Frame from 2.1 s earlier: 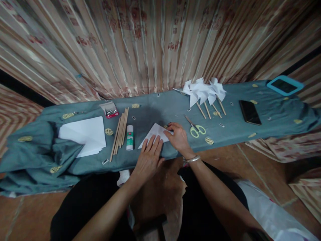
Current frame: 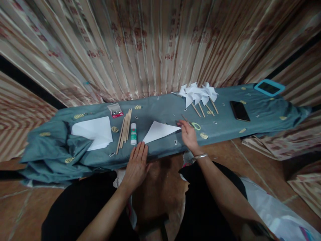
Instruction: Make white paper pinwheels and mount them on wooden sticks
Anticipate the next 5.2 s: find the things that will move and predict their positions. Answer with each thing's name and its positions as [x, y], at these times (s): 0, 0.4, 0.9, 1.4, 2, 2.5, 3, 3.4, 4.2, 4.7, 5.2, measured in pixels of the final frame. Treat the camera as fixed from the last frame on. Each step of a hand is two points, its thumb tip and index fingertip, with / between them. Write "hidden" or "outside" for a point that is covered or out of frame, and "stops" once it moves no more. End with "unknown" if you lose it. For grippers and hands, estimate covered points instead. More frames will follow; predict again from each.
creased white paper square: [159, 131] [158, 132] [162, 128] [165, 135] [166, 134] [158, 124] [134, 115] [143, 112] [138, 112] [135, 110] [138, 111]
scissors with light green handles: [191, 124] [191, 124] [191, 124] [191, 124] [191, 124] [188, 124] [178, 122] [174, 122] [166, 130] [154, 147] [155, 145]
left hand: [149, 161]/[147, 146] [150, 161]/[148, 146] [149, 155]/[144, 138] [150, 141]/[152, 148] [157, 142]/[154, 141] [151, 135]/[148, 135] [153, 132]/[146, 130] [161, 128]/[154, 124] [149, 124]/[141, 117] [145, 122]/[138, 116] [147, 123]/[142, 118]
right hand: [182, 125]/[177, 120] [168, 132]/[167, 128] [172, 130]/[172, 130] [178, 134]/[179, 133] [191, 123]/[189, 120] [189, 127]/[190, 126] [179, 123]/[176, 123] [169, 124]/[168, 118] [159, 133]/[158, 132] [149, 152]/[147, 150] [150, 150]/[148, 149]

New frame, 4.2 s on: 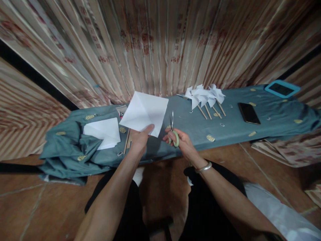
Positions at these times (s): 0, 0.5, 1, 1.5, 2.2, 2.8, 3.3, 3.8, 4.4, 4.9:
creased white paper square: [145, 113] [142, 111] [145, 112] [146, 113] [145, 113] [148, 115] [149, 114] [153, 116] [155, 116] [156, 117]
scissors with light green handles: [173, 131] [160, 147] [161, 145] [161, 146] [160, 146] [161, 145] [161, 145] [162, 144] stops
left hand: [156, 125]/[149, 119] [152, 124]/[145, 117] [155, 125]/[149, 120] [155, 125]/[150, 120] [153, 124]/[149, 119] [154, 126]/[151, 123] [154, 126]/[152, 124] [157, 127]/[154, 127] [158, 128]/[154, 128] [159, 130]/[156, 129]
right hand: [167, 134]/[165, 133] [157, 153]/[153, 151] [157, 151]/[155, 149] [158, 152]/[155, 149] [156, 153]/[155, 149] [157, 152]/[156, 149] [157, 151]/[156, 148] [159, 150]/[158, 147] [158, 150]/[159, 146] [159, 148]/[161, 148]

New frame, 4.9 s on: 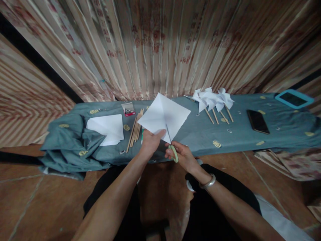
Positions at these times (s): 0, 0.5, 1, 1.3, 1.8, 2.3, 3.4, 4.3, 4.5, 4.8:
creased white paper square: [164, 116] [165, 118] [165, 118] [165, 119] [165, 119] [156, 115] [178, 131] [177, 127] [174, 124] [167, 120]
scissors with light green handles: [171, 145] [172, 144] [172, 144] [172, 144] [172, 145] [170, 148] [202, 130] [198, 129] [196, 129] [190, 133]
left hand: [166, 130]/[162, 130] [167, 131]/[164, 132] [167, 132]/[164, 132] [167, 132]/[164, 133] [167, 132]/[164, 132] [160, 127]/[156, 124] [171, 135]/[168, 137] [169, 126]/[168, 125] [166, 126]/[165, 124] [161, 122]/[157, 118]
right hand: [165, 150]/[166, 150] [166, 149]/[167, 150] [166, 149]/[167, 150] [166, 149]/[168, 151] [166, 149]/[167, 149] [168, 156]/[167, 154] [191, 133]/[191, 130] [186, 129]/[189, 128] [185, 130]/[187, 128] [183, 133]/[182, 135]

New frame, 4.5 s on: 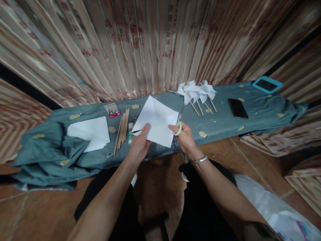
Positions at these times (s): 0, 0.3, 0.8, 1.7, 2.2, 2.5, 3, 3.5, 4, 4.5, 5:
creased white paper square: [157, 121] [150, 118] [136, 110] [141, 113] [140, 114] [139, 113] [142, 115] [141, 115] [145, 116] stops
scissors with light green handles: [179, 123] [173, 128] [161, 147] [161, 148] [160, 148] [159, 147] [160, 146] stops
left hand: [150, 124]/[149, 122] [144, 120]/[140, 117] [130, 114]/[126, 111] [136, 117]/[132, 112] [136, 117]/[131, 112] [134, 117]/[130, 112] [137, 118]/[131, 112] [136, 117]/[130, 112] [140, 118]/[136, 115] [141, 118]/[137, 116] [141, 119]/[137, 117]
right hand: [168, 126]/[171, 124] [165, 129]/[166, 131] [157, 154]/[155, 153] [156, 155]/[154, 153] [156, 157]/[154, 153] [156, 157]/[155, 152] [155, 155]/[155, 151] [154, 155]/[155, 150] [154, 153]/[154, 148] stops

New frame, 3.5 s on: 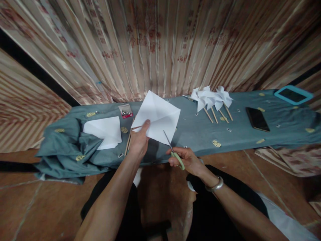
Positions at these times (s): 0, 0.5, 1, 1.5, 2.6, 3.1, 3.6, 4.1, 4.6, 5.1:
creased white paper square: [156, 118] [160, 119] [161, 121] [161, 121] [163, 122] [163, 123] [157, 120] [166, 135] [171, 139] [177, 128]
scissors with light green handles: [173, 151] [173, 149] [174, 149] [174, 149] [174, 148] [173, 149] [172, 149] [201, 128] [195, 131] [198, 126]
left hand: [151, 120]/[146, 114] [155, 121]/[151, 117] [157, 122]/[152, 119] [157, 122]/[152, 120] [158, 123]/[154, 122] [159, 123]/[155, 122] [153, 121]/[148, 117] [159, 132]/[156, 129] [167, 141]/[163, 137] [165, 132]/[169, 132]
right hand: [168, 161]/[167, 155] [168, 158]/[166, 153] [167, 158]/[167, 153] [167, 156]/[167, 153] [168, 154]/[167, 153] [167, 155]/[168, 157] [169, 156]/[168, 156] [191, 133]/[191, 129] [183, 139]/[186, 133] [186, 129]/[190, 127]

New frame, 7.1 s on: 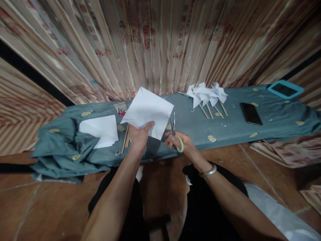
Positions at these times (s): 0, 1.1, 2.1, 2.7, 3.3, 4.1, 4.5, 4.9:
creased white paper square: [148, 112] [150, 114] [150, 114] [149, 113] [151, 114] [154, 116] [155, 116] [157, 117]
scissors with light green handles: [174, 134] [165, 149] [165, 149] [165, 148] [165, 147] [167, 147] stops
left hand: [155, 121]/[147, 115] [156, 122]/[150, 118] [156, 122]/[150, 119] [156, 122]/[149, 117] [155, 122]/[148, 116] [158, 124]/[151, 120] [159, 125]/[153, 122] [160, 126]/[154, 122]
right hand: [169, 137]/[166, 137] [160, 156]/[157, 155] [159, 157]/[159, 154] [158, 157]/[159, 155] [158, 156]/[160, 154] [159, 154]/[161, 154] [159, 152]/[161, 151] [160, 151]/[161, 151]

